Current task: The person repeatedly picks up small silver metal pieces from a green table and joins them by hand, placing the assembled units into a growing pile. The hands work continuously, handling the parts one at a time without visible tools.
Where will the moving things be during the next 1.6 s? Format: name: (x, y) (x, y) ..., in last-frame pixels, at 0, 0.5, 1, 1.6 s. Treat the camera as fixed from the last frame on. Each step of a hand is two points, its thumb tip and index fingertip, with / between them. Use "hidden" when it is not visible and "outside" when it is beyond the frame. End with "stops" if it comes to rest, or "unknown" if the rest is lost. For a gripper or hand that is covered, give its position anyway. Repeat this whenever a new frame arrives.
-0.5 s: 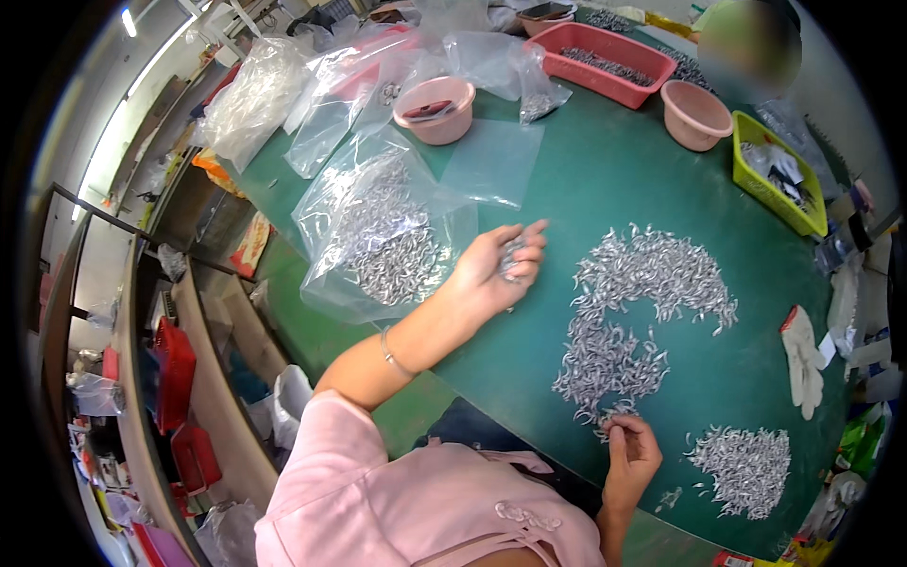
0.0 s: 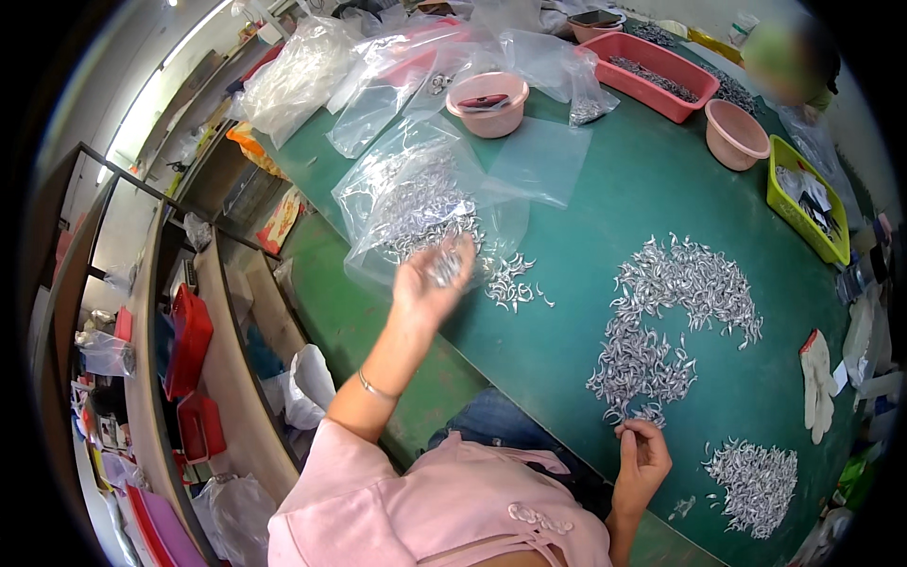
clear plastic bag of silver pieces: (425, 206) (425, 206) (413, 206) (412, 175)
left hand: (427, 241)/(445, 230) (476, 272)/(471, 244) (447, 275)/(447, 268) (406, 212)/(403, 208)
right hand: (627, 432)/(626, 426) (621, 431)/(621, 425) (592, 416)/(591, 406) (599, 411)/(602, 399)

